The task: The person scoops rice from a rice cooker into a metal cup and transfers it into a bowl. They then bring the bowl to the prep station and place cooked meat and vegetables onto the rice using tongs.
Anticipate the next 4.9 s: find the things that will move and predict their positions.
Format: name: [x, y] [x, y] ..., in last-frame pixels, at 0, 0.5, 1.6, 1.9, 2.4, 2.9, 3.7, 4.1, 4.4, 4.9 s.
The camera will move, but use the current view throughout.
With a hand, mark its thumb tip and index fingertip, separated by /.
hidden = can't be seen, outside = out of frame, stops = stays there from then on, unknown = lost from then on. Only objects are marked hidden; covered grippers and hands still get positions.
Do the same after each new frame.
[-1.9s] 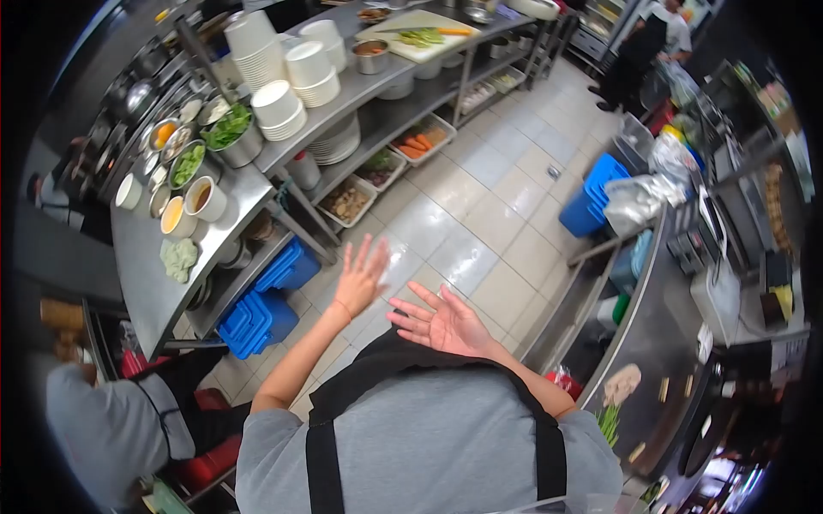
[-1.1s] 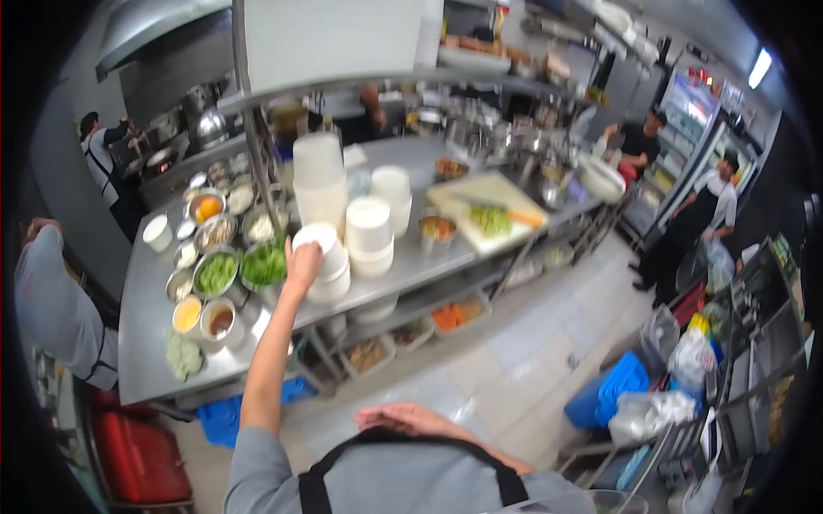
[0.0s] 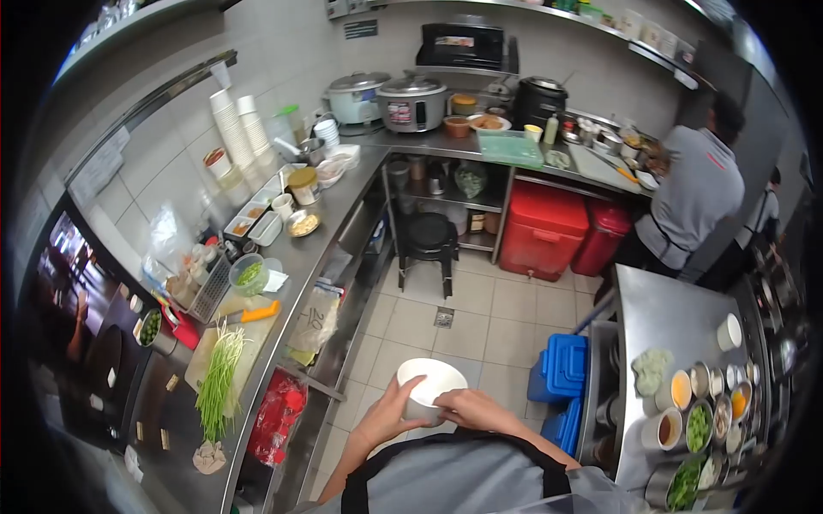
white paper bowl: [431, 387] [424, 247] [378, 139] [364, 132] stops
steel rice cooker lid with black handle: [411, 86] [411, 86] [411, 86] [411, 86] [410, 87] [376, 77] [361, 81] stops
white slotted serving spoon: [292, 150] [292, 150] [292, 150] [292, 150] [292, 150] [292, 150] [292, 150] [292, 150] [295, 132] [296, 146]
left hand: [427, 420]/[419, 380] [415, 266]/[408, 259] [313, 121]/[280, 102] [300, 137]/[268, 131] [314, 132]/[297, 126] [356, 110]/[348, 95] [304, 147]/[300, 148] [298, 156]/[293, 155] [296, 133]/[291, 132] [293, 146]/[287, 150]
right hand: [441, 416]/[437, 407] [446, 261]/[436, 260] [370, 140]/[370, 139] [367, 122]/[364, 119] [411, 75]/[410, 67] [382, 63]/[380, 56] [355, 77]/[351, 69] [309, 125]/[304, 125] [297, 140]/[292, 141] [307, 130]/[302, 130]

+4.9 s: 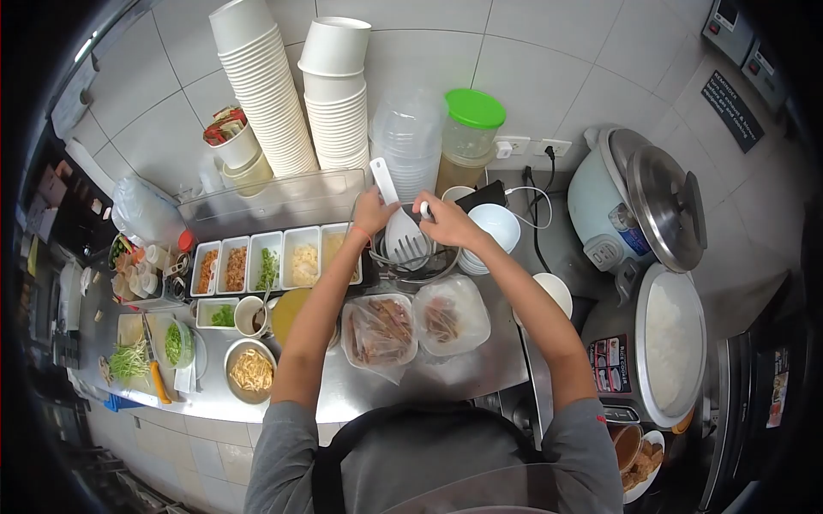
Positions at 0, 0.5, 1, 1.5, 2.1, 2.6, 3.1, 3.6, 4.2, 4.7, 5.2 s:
white plastic rice paddle: [426, 225] [451, 231] [444, 229] [452, 229] [464, 229] [699, 337] [696, 358] [685, 356] [693, 380] [665, 364] [689, 349]
white slotted serving spoon: [396, 216] [414, 187] [431, 190] [366, 229] stops
small metal cup: hidden [410, 245] [410, 245] [411, 249] [443, 254] [479, 256] [479, 251] [481, 251] [472, 258] stops
left hand: [396, 205]/[383, 200] [423, 187]/[411, 178] [412, 197]/[417, 182] [409, 222]/[408, 220] [409, 236]/[420, 225] [406, 237]/[428, 213] [411, 248]/[424, 222] [412, 257]/[423, 228] [407, 259]/[421, 229] [408, 256]/[418, 227] [405, 256]/[413, 227]
right hand: [425, 224]/[421, 210] [447, 223]/[447, 210] [435, 230]/[437, 225] [443, 228]/[443, 224] [466, 245]/[462, 237] [696, 354]/[699, 346] [699, 371]/[697, 369] [690, 367]/[688, 366] [693, 386]/[691, 386] [675, 377]/[674, 377] [683, 350]/[681, 354]

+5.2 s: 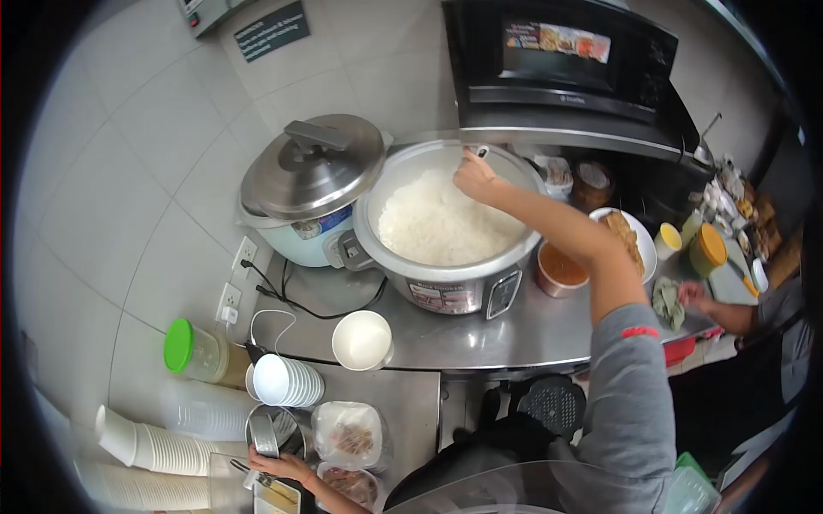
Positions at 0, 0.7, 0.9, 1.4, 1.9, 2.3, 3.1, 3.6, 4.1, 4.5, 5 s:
white plastic rice paddle: [468, 173] [443, 195] [444, 221] [489, 184] [505, 187] [513, 201] [490, 226] [456, 215] [444, 228] [443, 222] [460, 222]
small metal cup: [265, 434] [264, 436] [265, 435] [265, 434] [265, 436] [265, 435] [267, 434] [266, 434] [265, 434] [258, 439] [319, 400]
left hand: [276, 460]/[252, 448] [277, 460]/[252, 447] [279, 461]/[255, 448] [278, 460]/[253, 448] [279, 461]/[253, 448] [278, 460]/[254, 446] [277, 458]/[254, 444] [275, 458]/[253, 445] [275, 458]/[254, 445] [261, 463]/[241, 448] [318, 412]/[308, 396]
right hand: [466, 181]/[470, 185] [450, 189]/[449, 190] [453, 212]/[455, 213] [491, 180]/[491, 179] [513, 190]/[509, 186] [509, 202]/[508, 200] [482, 235]/[484, 235] [459, 212]/[464, 215] [452, 230]/[447, 233] [453, 216]/[443, 221] [472, 213]/[471, 212]

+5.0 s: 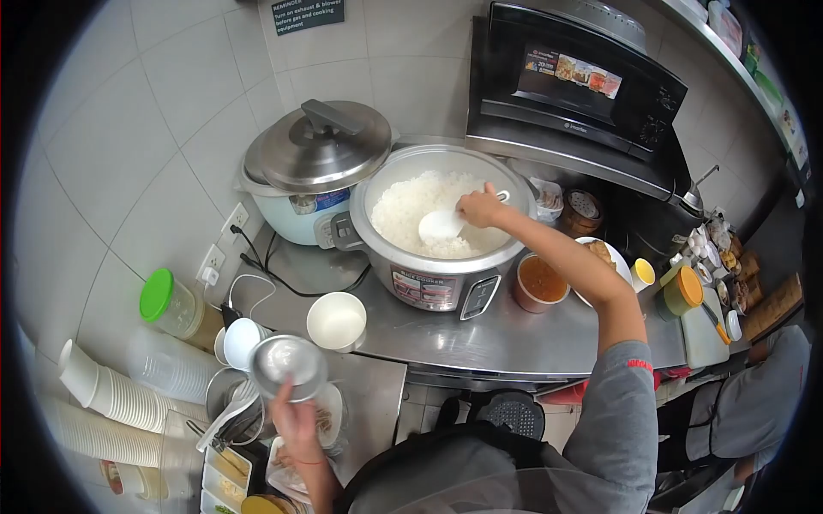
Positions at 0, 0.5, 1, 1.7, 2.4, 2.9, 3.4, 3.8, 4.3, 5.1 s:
white plastic rice paddle: [450, 222] [459, 235] [463, 190] [467, 210] [471, 220] [427, 183] [467, 228] [472, 241] [440, 178] [452, 222]
small metal cup: [288, 368] [383, 301] [386, 248] [396, 226] [383, 228] [410, 196] [380, 220] [378, 224] [412, 216] [395, 217]
left hand: [286, 379]/[277, 363] [385, 324]/[396, 297] [356, 250]/[384, 232] [346, 225]/[387, 204] [352, 225]/[378, 210] [379, 172]/[404, 168] [338, 210]/[373, 194] [339, 215]/[371, 201] [379, 201]/[395, 194] [357, 203]/[391, 192]
right hand: [463, 216]/[462, 215] [467, 233]/[471, 235] [478, 188]/[486, 195] [478, 203]/[477, 201] [478, 215]/[485, 219] [459, 194]/[445, 179] [478, 218]/[475, 217] [479, 240]/[483, 241] [463, 187]/[464, 188] [446, 227]/[445, 228]

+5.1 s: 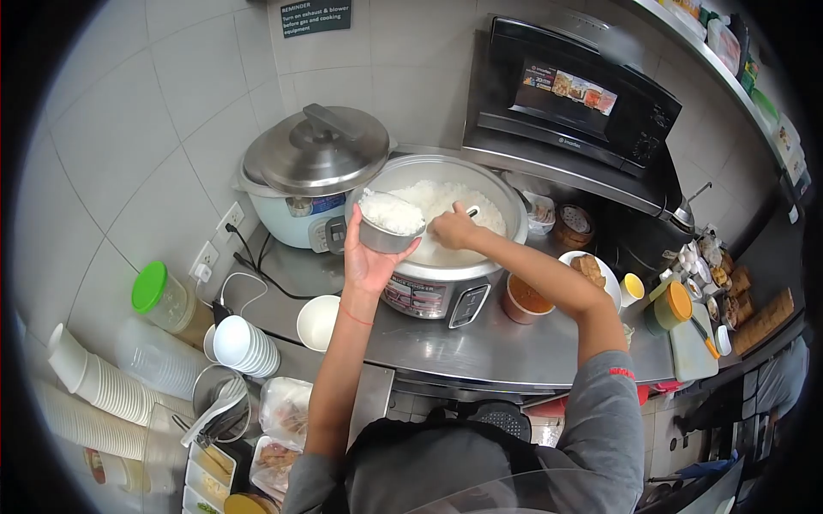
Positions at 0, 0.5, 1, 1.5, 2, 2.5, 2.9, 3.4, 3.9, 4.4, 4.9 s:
white plastic rice paddle: [445, 231] [454, 218] [416, 202] [418, 198] [435, 184] [440, 192] [444, 184] [415, 202] [412, 190] [401, 202] [385, 207]
small metal cup: [390, 222] [388, 225] [402, 212] [403, 219] [409, 214] [399, 201] [400, 210] [392, 212] [397, 210] [389, 206] [377, 221]
left hand: [354, 206]/[387, 198] [362, 209]/[378, 202] [378, 188]/[398, 185] [373, 194]/[402, 194] [381, 195]/[410, 191] [379, 199]/[371, 181] [382, 198]/[377, 180] [364, 196]/[388, 189] [357, 188]/[399, 187] [375, 192]/[364, 177] [342, 210]/[364, 192]
right hand: [439, 236]/[437, 236] [468, 218]/[475, 224] [451, 231]/[440, 211] [457, 220]/[440, 203] [461, 213]/[449, 193] [458, 218]/[453, 201] [472, 210]/[458, 187] [445, 230]/[433, 210] [458, 206]/[438, 183] [423, 219]/[407, 208] [408, 225]/[391, 212]

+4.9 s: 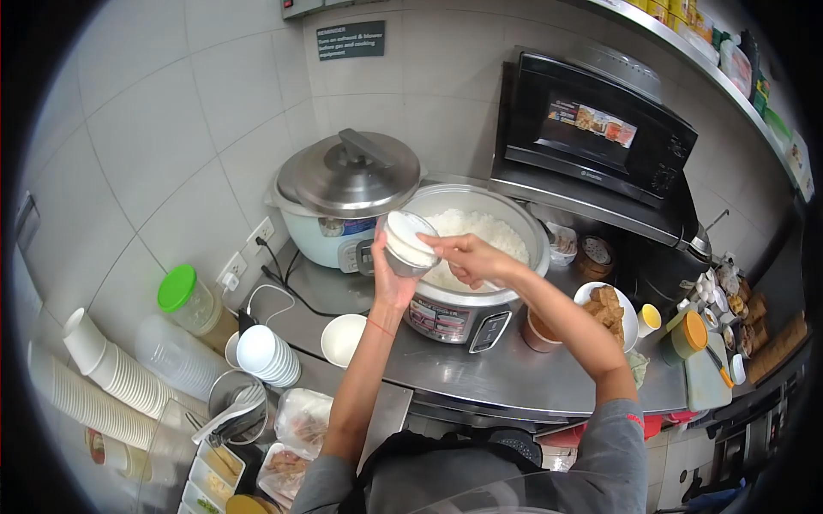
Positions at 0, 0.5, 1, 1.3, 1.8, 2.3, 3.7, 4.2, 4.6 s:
white paper bowl: [345, 341] [345, 341] [345, 341] [345, 341] [359, 339] [331, 363] [352, 340] [356, 342] [339, 388]
steel rice cooker lid with black handle: [352, 173] [352, 173] [352, 173] [352, 173] [352, 173] [352, 173] [372, 191] [450, 243] [459, 235]
white plastic rice paddle: [417, 234] [389, 249] [354, 287] [353, 289] [337, 331] [267, 328] hidden hidden hidden
small metal cup: [408, 247] [328, 317] [360, 336] [360, 337] [278, 376] [296, 393] [227, 398] stops
left hand: [376, 234]/[396, 218] [296, 303]/[312, 289] [367, 339]/[359, 323] [369, 354]/[363, 347] [241, 381]/[258, 374] [268, 404]/[279, 393] [340, 368]/[338, 377] [340, 355]/[346, 366] [324, 413]/[332, 416]
right hand: [438, 252]/[422, 239] [412, 265]/[388, 249] [370, 305]/[351, 281] [356, 312]/[348, 287] [354, 351]/[358, 343] [296, 370]/[292, 348] [420, 172]/[397, 138] [498, 215]/[473, 183] [499, 226]/[476, 189]

